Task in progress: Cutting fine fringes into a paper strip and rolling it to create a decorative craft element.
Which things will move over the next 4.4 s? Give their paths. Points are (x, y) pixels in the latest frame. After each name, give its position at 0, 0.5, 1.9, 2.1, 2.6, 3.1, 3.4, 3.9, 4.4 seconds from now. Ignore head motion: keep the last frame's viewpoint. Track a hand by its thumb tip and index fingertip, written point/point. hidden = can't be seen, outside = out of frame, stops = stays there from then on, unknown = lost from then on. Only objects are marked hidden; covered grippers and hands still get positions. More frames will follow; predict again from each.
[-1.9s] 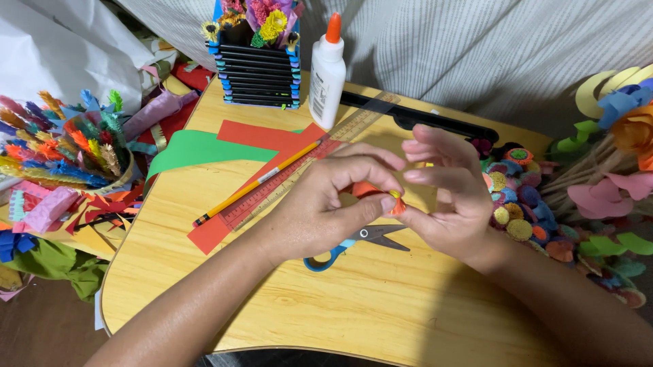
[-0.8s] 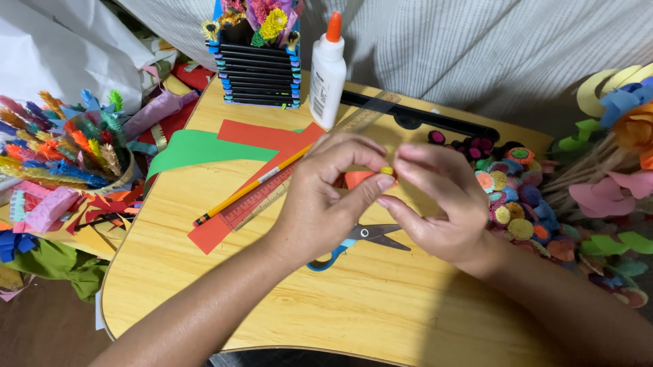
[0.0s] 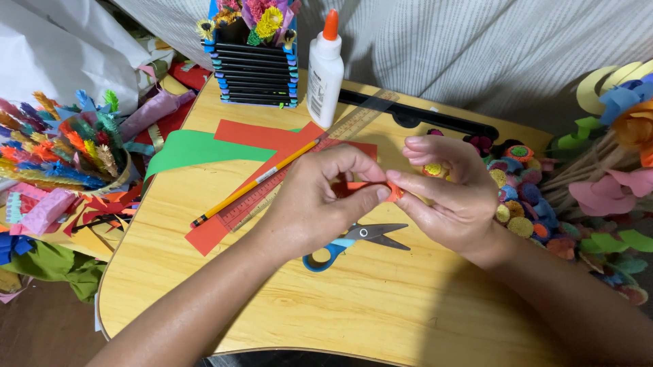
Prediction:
orange fringed paper roll with yellow center: (392, 192) (389, 195) (396, 199) (395, 193) (396, 194) (391, 192) (390, 193) (397, 206) (390, 189)
left hand: (389, 192)/(384, 187) (383, 194)/(376, 198) (392, 194)/(400, 185) (392, 191)/(393, 185) (397, 193)/(396, 186) (387, 191)/(378, 190) (387, 191)/(377, 192) (391, 198)/(399, 183) (388, 187)/(392, 179)
right hand: (389, 190)/(395, 175) (387, 191)/(392, 181) (386, 204)/(406, 173) (380, 200)/(400, 173) (392, 191)/(396, 183) (387, 193)/(395, 178) (385, 192)/(394, 178) (392, 208)/(396, 188) (377, 205)/(395, 169)

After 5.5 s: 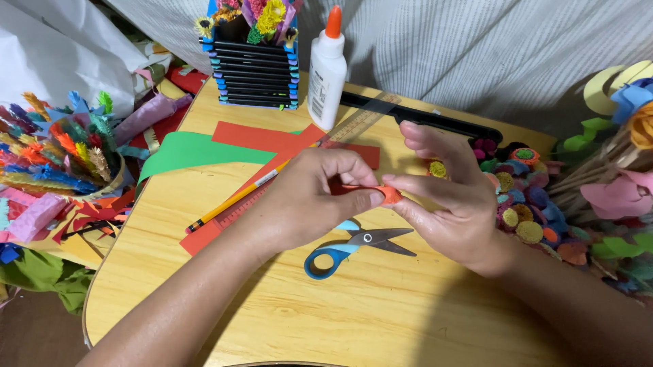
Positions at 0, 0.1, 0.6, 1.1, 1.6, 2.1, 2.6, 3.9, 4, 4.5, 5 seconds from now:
orange fringed paper roll with yellow center: (389, 194) (388, 196) (386, 199) (396, 206) (395, 198) (396, 201) (392, 198) (399, 205) (399, 204) (398, 198) (392, 196)
left hand: (387, 194)/(376, 201) (381, 193)/(373, 201) (376, 192)/(367, 199) (394, 200)/(401, 202) (395, 197)/(388, 195) (393, 197)/(387, 197) (389, 198)/(376, 200) (404, 209)/(392, 201) (406, 205)/(386, 204) (402, 196)/(386, 201) (383, 190)/(375, 199)
right hand: (386, 194)/(387, 180) (386, 194)/(386, 182) (384, 201)/(385, 185) (392, 214)/(393, 191) (380, 222)/(399, 170) (391, 194)/(392, 184) (387, 197)/(390, 184) (388, 204)/(415, 167) (388, 203)/(404, 174) (391, 198)/(397, 183) (384, 200)/(393, 183)

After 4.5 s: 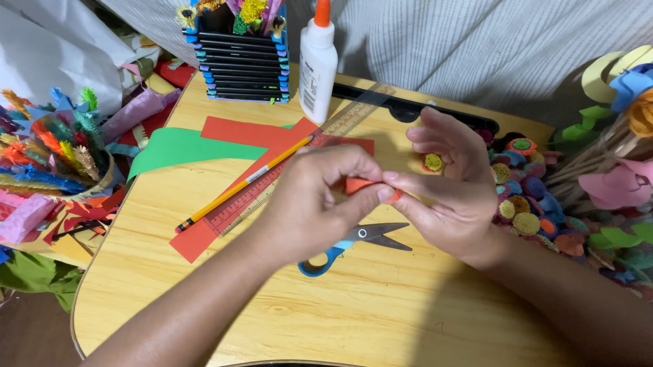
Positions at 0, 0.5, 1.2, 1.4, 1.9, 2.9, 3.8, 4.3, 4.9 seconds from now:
orange fringed paper roll with yellow center: (391, 192) (385, 189) (398, 213) (399, 207) (392, 197) (384, 191) (389, 194) (389, 197) (382, 186)
left hand: (395, 189)/(378, 194) (375, 183)/(367, 193) (393, 206)/(411, 204) (393, 200)/(408, 200) (398, 195)/(379, 193) (376, 185)/(365, 193) (388, 193)/(395, 189) (395, 192)/(377, 193) (376, 185)/(364, 190)
right hand: (384, 191)/(390, 176) (377, 194)/(386, 176) (391, 220)/(398, 198) (391, 208)/(415, 164) (383, 198)/(392, 179) (377, 193)/(386, 177) (377, 198)/(412, 152) (379, 194)/(385, 178) (376, 192)/(386, 172)

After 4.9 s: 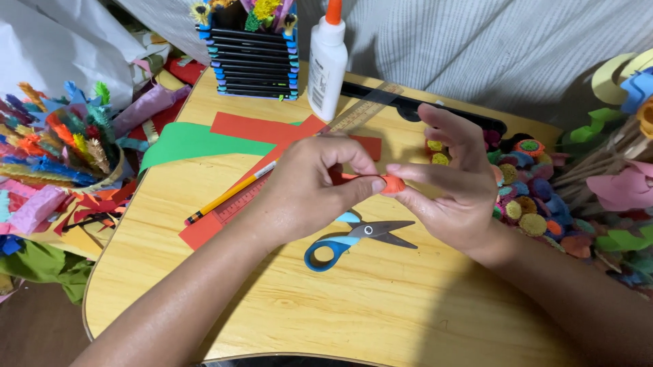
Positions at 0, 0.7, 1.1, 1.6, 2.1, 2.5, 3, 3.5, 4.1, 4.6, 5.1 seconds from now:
orange fringed paper roll with yellow center: (391, 183) (389, 191) (400, 201) (393, 183) (398, 186) (390, 181) (392, 188) (395, 190) (389, 185) stops
left hand: (385, 182)/(373, 186) (380, 185)/(371, 190) (396, 198)/(410, 187) (401, 186)/(391, 180) (398, 185)/(389, 179) (384, 179)/(373, 181) (386, 181)/(381, 186) (394, 188)/(395, 183) (389, 181)/(377, 182) (388, 192)/(381, 191) (381, 186)/(366, 193)
right hand: (385, 189)/(395, 170) (382, 198)/(392, 181) (393, 206)/(411, 166) (380, 197)/(403, 162) (389, 185)/(391, 172) (385, 184)/(391, 168) (384, 193)/(396, 176) (388, 195)/(412, 151) (378, 203)/(388, 164) (385, 192)/(388, 176) (381, 193)/(388, 177)

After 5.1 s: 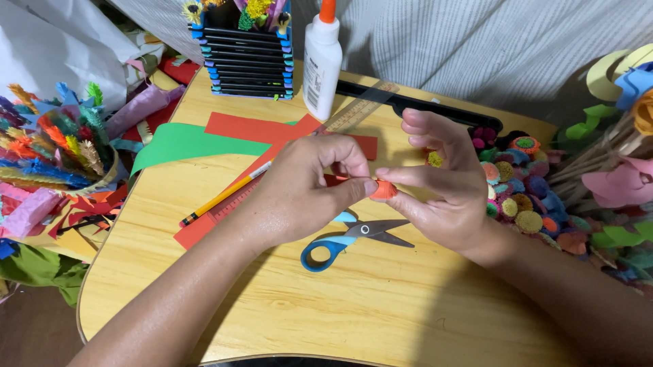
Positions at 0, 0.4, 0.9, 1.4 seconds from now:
orange fringed paper roll with yellow center: (383, 189) (391, 195) (381, 162) (386, 175)
left hand: (376, 185)/(361, 192) (386, 191)/(394, 175) (376, 161)/(380, 162) (386, 172)/(374, 178)
right hand: (377, 193)/(384, 176) (381, 199)/(387, 182) (375, 205)/(401, 134) (373, 199)/(385, 154)

